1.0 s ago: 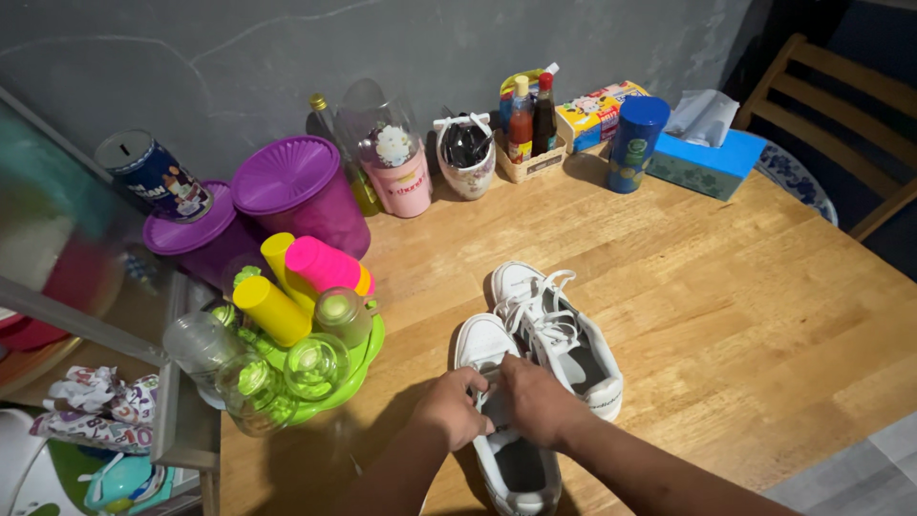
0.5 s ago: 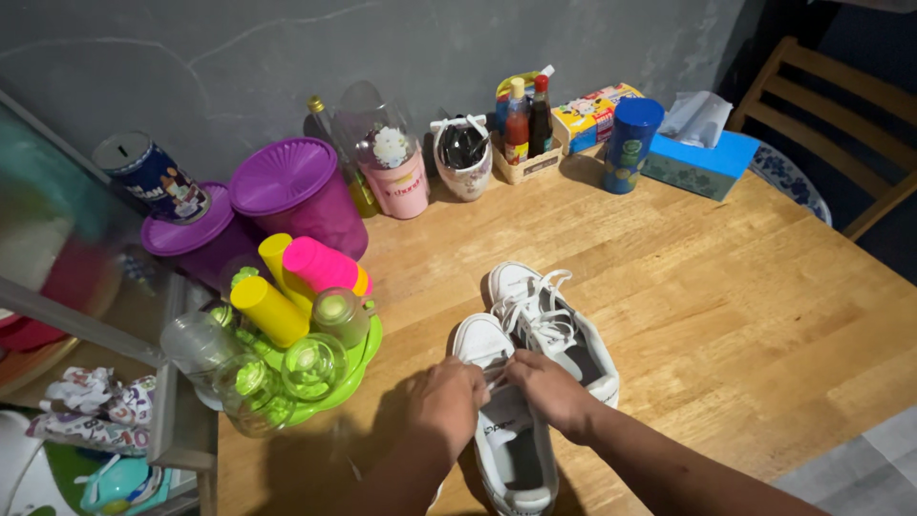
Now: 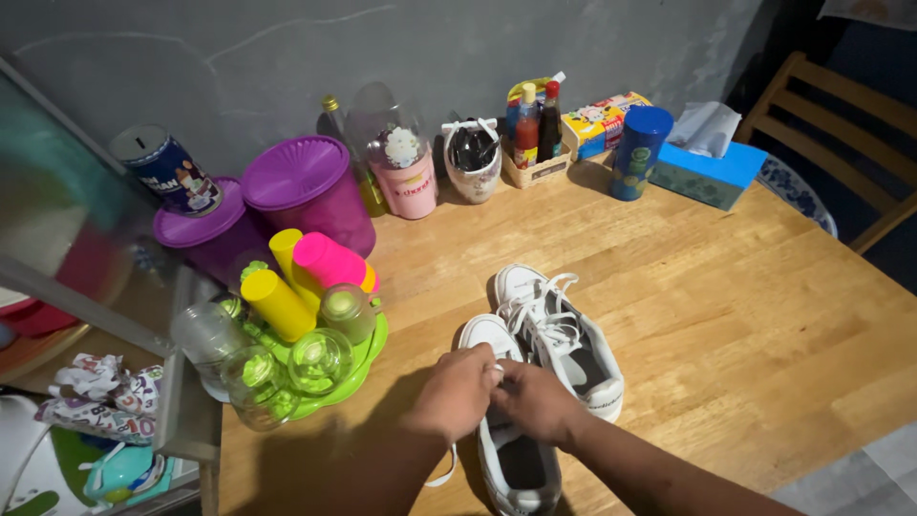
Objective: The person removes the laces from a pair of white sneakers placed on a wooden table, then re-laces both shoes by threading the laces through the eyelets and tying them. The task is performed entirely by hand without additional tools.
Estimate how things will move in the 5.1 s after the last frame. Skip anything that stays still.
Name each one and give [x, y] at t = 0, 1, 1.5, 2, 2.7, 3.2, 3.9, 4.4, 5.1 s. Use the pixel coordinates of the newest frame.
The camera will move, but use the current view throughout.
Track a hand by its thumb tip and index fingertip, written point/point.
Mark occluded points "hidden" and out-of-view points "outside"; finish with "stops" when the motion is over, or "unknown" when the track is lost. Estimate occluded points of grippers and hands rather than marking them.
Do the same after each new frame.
white shoelace: [497, 371] [495, 371] [505, 364] [491, 365] [512, 368] [521, 376] [509, 432] [512, 404] [504, 407]
left hand: [494, 370]/[484, 371] [489, 360]/[483, 362] [489, 392]/[486, 388] [497, 380]/[491, 377] [496, 409]/[494, 391] [489, 409]/[488, 400] [502, 374]/[499, 384] [519, 404]/[512, 401] [497, 393]/[498, 399]
right hand: [489, 394]/[483, 383] [487, 382]/[484, 386] [526, 321]/[517, 323] [493, 386]/[496, 389] [532, 320]/[525, 329] [540, 305]/[534, 315] [527, 426]/[507, 432] [527, 385]/[529, 393] [512, 400]/[527, 395]

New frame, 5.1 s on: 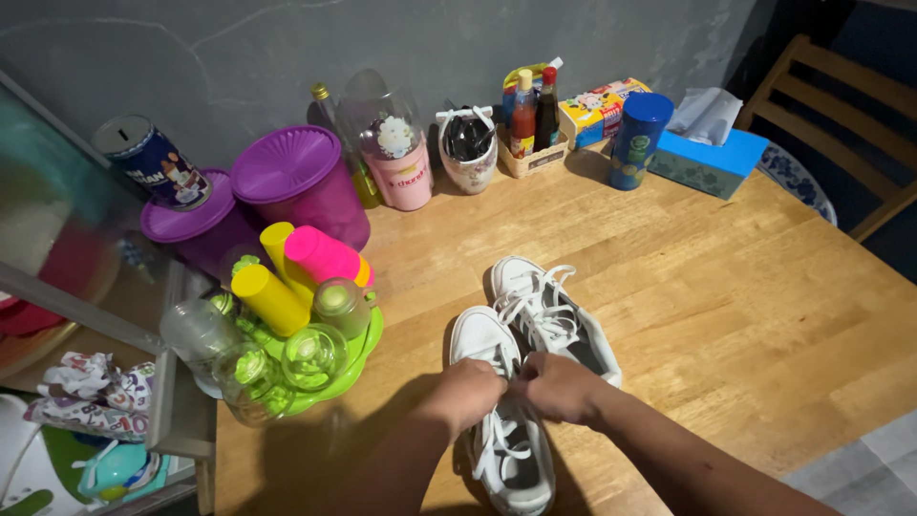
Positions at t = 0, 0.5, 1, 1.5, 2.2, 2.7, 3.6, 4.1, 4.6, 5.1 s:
white shoelace: [502, 401] [504, 390] [491, 378] [483, 378] [493, 373] [493, 374] [469, 393] [464, 415] [478, 401] [482, 399]
left hand: [495, 387]/[496, 392] [495, 380]/[481, 389] [498, 389]/[493, 379] [491, 366]/[494, 365] [478, 381]/[482, 335] [491, 362]/[489, 357] [451, 369]/[450, 357] [459, 380]/[458, 371] [471, 379]/[461, 369] [462, 381]/[447, 366]
right hand: [509, 394]/[524, 389] [523, 400]/[516, 375] [501, 369]/[508, 371] [501, 373]/[505, 360] [505, 367]/[504, 373] [513, 382]/[513, 363] [510, 382]/[504, 376] [522, 319]/[506, 308] [509, 362]/[512, 371] [508, 364]/[513, 380]

